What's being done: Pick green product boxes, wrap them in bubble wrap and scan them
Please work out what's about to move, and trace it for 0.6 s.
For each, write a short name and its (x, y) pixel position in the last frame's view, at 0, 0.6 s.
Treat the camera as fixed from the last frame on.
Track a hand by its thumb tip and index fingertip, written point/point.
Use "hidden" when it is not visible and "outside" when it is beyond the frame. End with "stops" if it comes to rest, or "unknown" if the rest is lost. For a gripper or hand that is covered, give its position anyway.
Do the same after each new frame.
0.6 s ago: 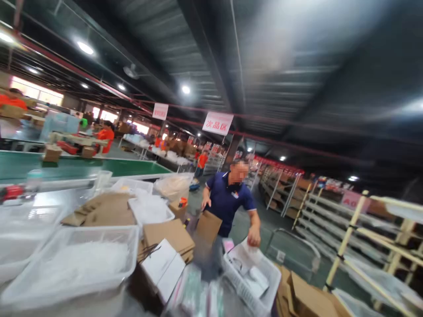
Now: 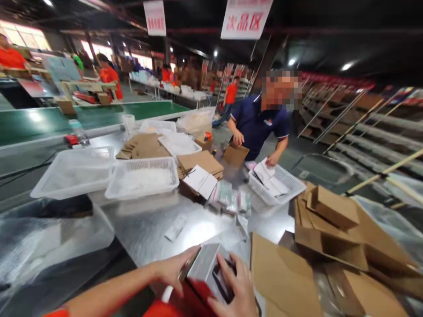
white paper bag with black handles: (215, 271) (212, 283)
right hand: (215, 292)/(216, 255) (207, 296)/(200, 259)

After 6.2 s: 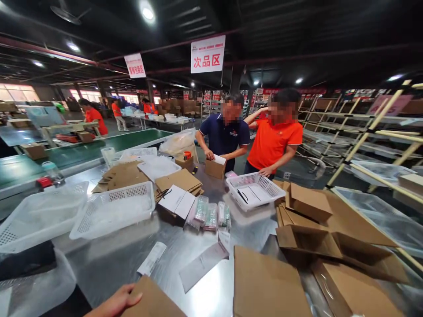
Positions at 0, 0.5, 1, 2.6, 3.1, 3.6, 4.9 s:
small brown cardboard box: hidden outside (148, 310) (151, 316) outside outside (122, 290)

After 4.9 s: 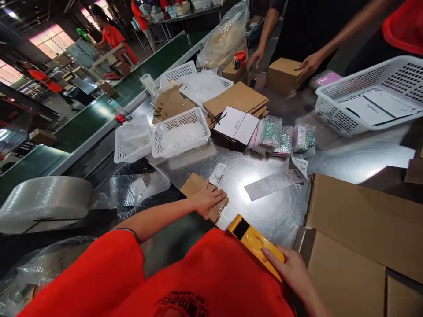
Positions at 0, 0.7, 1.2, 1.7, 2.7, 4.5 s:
small brown cardboard box: (204, 195) (193, 188) (207, 200) (242, 230) (322, 282) (248, 227)
yellow tape dispenser: (256, 246) hidden hidden (355, 212) outside hidden
folded strip of shipping labels: (217, 173) (217, 173) (217, 173) (217, 173) (217, 173) (233, 172)
left hand: (211, 218)/(227, 196) (221, 219)/(232, 199) unknown

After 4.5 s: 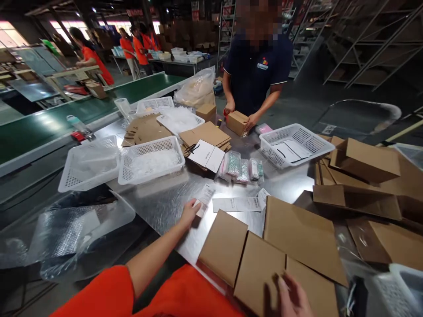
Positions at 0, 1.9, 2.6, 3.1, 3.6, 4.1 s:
folded strip of shipping labels: (204, 198) (182, 217) (200, 225) (195, 224) (240, 239) (224, 244)
left hand: (204, 203)/(202, 207) (178, 206)/(179, 214) (174, 195)/(168, 210) (182, 183)/(186, 179) (223, 246)/(233, 216) (212, 218)/(199, 233)
right hand: (275, 273)/(274, 268) (227, 216)/(229, 209) (242, 250)/(242, 248) unknown

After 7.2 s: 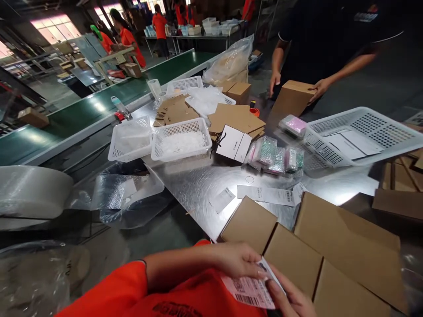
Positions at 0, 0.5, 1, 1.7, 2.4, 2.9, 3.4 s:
folded strip of shipping labels: (251, 287) (173, 220) (179, 223) (217, 222) outside outside outside
white shipping label: hidden (310, 245) (247, 226) (247, 227) (257, 245) stops
left hand: (271, 280)/(266, 287) (181, 226)/(170, 228) (194, 226)/(181, 227) (219, 210)/(218, 190) outside outside outside
right hand: (265, 280)/(254, 266) (319, 256)/(306, 252) (226, 245)/(238, 228) (243, 229)/(250, 214) outside (301, 243)/(294, 243) (282, 247)/(293, 233)

